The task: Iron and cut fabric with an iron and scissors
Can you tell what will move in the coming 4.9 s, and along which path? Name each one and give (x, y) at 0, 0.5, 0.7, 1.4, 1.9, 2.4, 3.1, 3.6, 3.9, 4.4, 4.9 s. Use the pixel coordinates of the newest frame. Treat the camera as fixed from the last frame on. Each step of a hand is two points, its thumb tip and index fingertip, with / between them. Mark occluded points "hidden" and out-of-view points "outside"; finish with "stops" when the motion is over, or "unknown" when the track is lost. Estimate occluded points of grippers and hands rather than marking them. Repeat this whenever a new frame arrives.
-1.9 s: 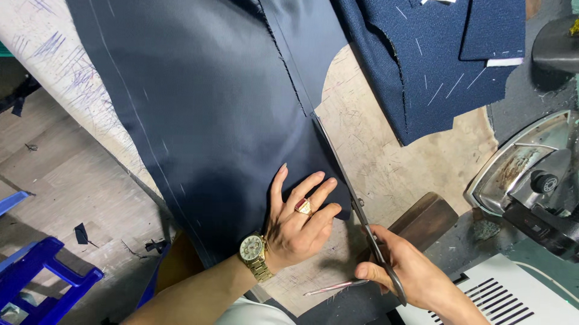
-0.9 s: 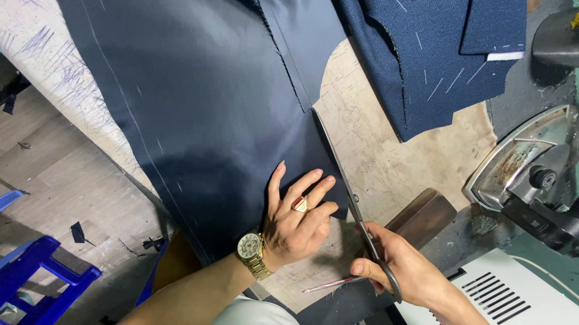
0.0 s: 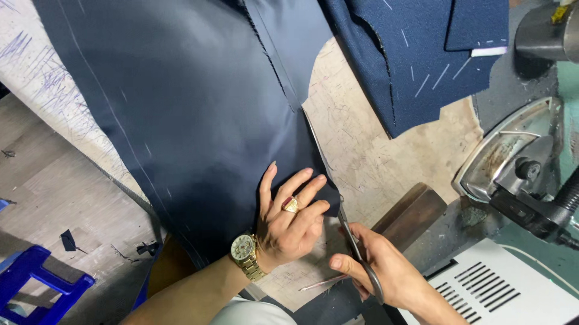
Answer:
large black tailor's scissors: (341, 208) (347, 223) (340, 233) (305, 213) (307, 211) (314, 211) (310, 204) (301, 198) (298, 196) (292, 197) (287, 196)
unfinished navy jacket with satin lining: (246, 83) (246, 83) (261, 5) outside outside outside outside outside outside outside outside
left hand: (316, 208)/(326, 207) (328, 188)/(303, 152) (307, 165)/(292, 158) (277, 105)/(284, 83) (294, 119)/(280, 81) (304, 143)/(278, 96) (283, 130)/(272, 137) (282, 130)/(271, 134) (282, 131)/(271, 135) (282, 132)/(272, 134) (279, 126)/(273, 133)
right hand: (329, 261)/(339, 253) (351, 287)/(326, 259) (337, 283)/(320, 257) (295, 267)/(283, 255) (299, 263)/(288, 253) (307, 264)/(295, 254) (299, 254)/(294, 236) (286, 239)/(287, 226) (280, 237)/(281, 227) (273, 236)/(269, 229) (267, 233)/(262, 236)

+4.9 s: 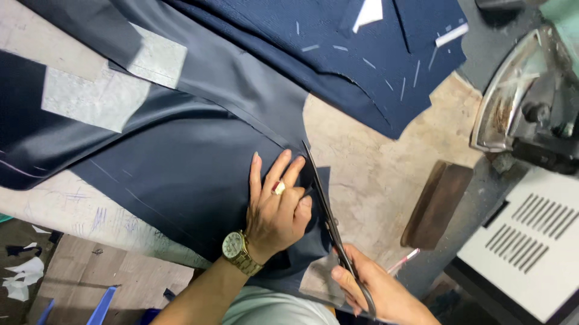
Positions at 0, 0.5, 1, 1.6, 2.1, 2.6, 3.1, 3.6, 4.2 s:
large black tailor's scissors: (333, 227) (326, 225) (321, 226) (311, 219) (307, 216) (300, 212) (297, 203) (289, 201) (281, 198)
unfinished navy jacket with satin lining: (232, 101) (238, 113) (240, 112) (238, 111) (241, 106) (237, 104) (240, 102) (243, 100) (241, 96)
left hand: (307, 196)/(303, 197) (303, 195)/(298, 199) (302, 195)/(296, 199) (296, 196)/(292, 199) (290, 193)/(287, 194) (286, 191)/(287, 190) (279, 189)/(285, 182) (270, 185)/(277, 175) (261, 180)/(268, 173)
right hand: (331, 267)/(327, 266) (324, 266)/(322, 265) (318, 267)/(310, 264) (301, 259)/(305, 265) (294, 261)/(296, 260) (283, 253)/(285, 254) (277, 246)/(276, 243) (264, 240)/(265, 242) (260, 243)/(259, 244)

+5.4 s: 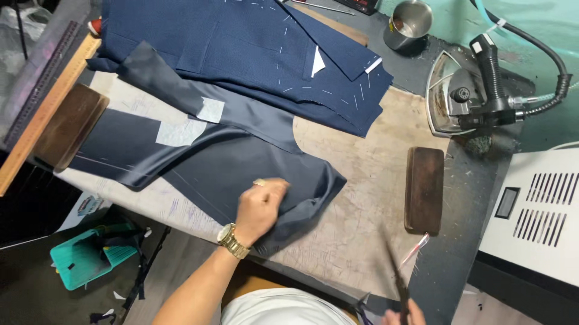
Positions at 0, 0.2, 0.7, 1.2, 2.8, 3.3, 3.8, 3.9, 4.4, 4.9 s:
large black tailor's scissors: (400, 284) (414, 262) (349, 238) (311, 189) (312, 155) (314, 155) (333, 167) (356, 191) (378, 202) (400, 194)
unfinished navy jacket with satin lining: (244, 113) (245, 114) (234, 94) (221, 95) (231, 87) (232, 90) (231, 91) (231, 91) (231, 91) (241, 99)
left hand: (277, 186)/(287, 185) (251, 177)/(245, 158) (226, 125)/(225, 107) (251, 162)/(245, 141) (249, 131)/(250, 133) (250, 134)/(251, 134) (242, 171)/(241, 181) (299, 212)/(297, 213) (312, 244)/(317, 219) (248, 213)/(239, 201)
right hand: (385, 307)/(395, 295) (385, 291)/(400, 286) (347, 277)/(356, 263) (333, 215)/(326, 227) (340, 172)/(335, 186) (339, 174)/(337, 185) (358, 197)/(361, 206) (379, 228)/(376, 234) (361, 235)/(364, 235) (383, 233)/(397, 218)

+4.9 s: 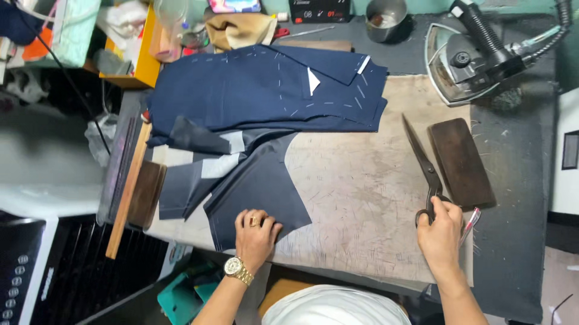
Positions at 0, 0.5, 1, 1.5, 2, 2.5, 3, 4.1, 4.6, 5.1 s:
unfinished navy jacket with satin lining: (258, 133) (252, 127) (249, 134) (256, 142) (260, 143) (260, 141) (260, 142) (262, 142) (261, 139) (272, 144)
left hand: (287, 226)/(276, 218) (278, 228)/(267, 230) (244, 194)/(249, 188) (252, 209)/(251, 190) (228, 194)/(220, 175) (273, 165)/(274, 150) (251, 178)/(249, 160) (270, 212)/(277, 189) (255, 169)/(258, 159) (212, 77)/(210, 61)
right hand: (425, 216)/(436, 197) (330, 227)/(343, 216) (353, 221)/(381, 215) (330, 204)/(352, 193) (315, 219)/(334, 201) (310, 235)/(318, 223) (301, 230)/(308, 213) (326, 213)/(343, 199) (336, 187)/(348, 177) (324, 70)/(345, 39)

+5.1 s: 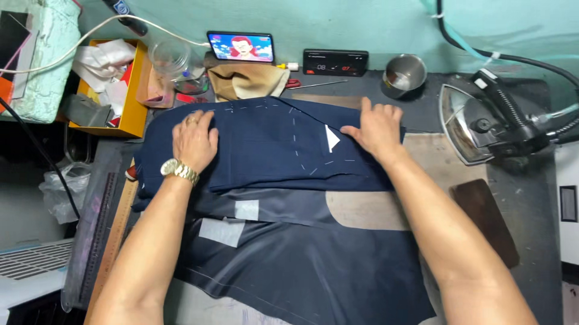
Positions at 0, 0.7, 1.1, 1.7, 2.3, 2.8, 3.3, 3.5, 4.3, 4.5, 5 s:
unfinished navy jacket with satin lining: (276, 194) (256, 199) (162, 220) (261, 243) (255, 247) (252, 259) (261, 264) (263, 264) (268, 268) (266, 269) (270, 262)
left hand: (215, 130)/(213, 113) (109, 124)/(127, 113) outside (227, 218)/(231, 208) (271, 247)/(255, 242) outside (216, 271)/(207, 253) (199, 286)/(185, 282) (155, 271)/(146, 265) (157, 273)/(143, 260) (224, 186)/(228, 171)
right hand: (342, 127)/(364, 98) (448, 154)/(451, 149) outside (343, 258)/(344, 250) (312, 203)/(296, 192) outside (353, 274)/(360, 263) (367, 290)/(379, 277) (396, 300)/(415, 293) (396, 296)/(417, 285) (343, 232)/(357, 219)

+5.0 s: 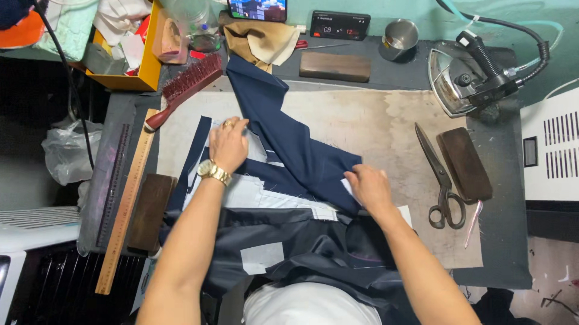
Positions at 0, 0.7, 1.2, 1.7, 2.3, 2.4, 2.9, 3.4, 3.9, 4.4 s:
unfinished navy jacket with satin lining: (282, 203) (292, 198) (305, 189) (301, 198) (315, 197) (314, 200) (297, 188) (298, 192) (296, 197) (297, 198)
left hand: (239, 134)/(242, 120) (229, 166)/(226, 168) (249, 134)/(270, 114) (223, 154)/(228, 154) (224, 156)/(217, 155) (203, 150)/(193, 150) (197, 125)/(182, 104) (181, 142)/(175, 145) (235, 226)/(229, 212) (183, 166)/(183, 175)
right hand: (347, 174)/(358, 165) (391, 174)/(414, 175) (405, 164)/(410, 168) (431, 170)/(435, 170) (480, 182)/(482, 176) (471, 174)/(473, 168) (398, 144)/(405, 145) (399, 179)/(417, 171) (375, 219)/(393, 208) (405, 184)/(418, 181)

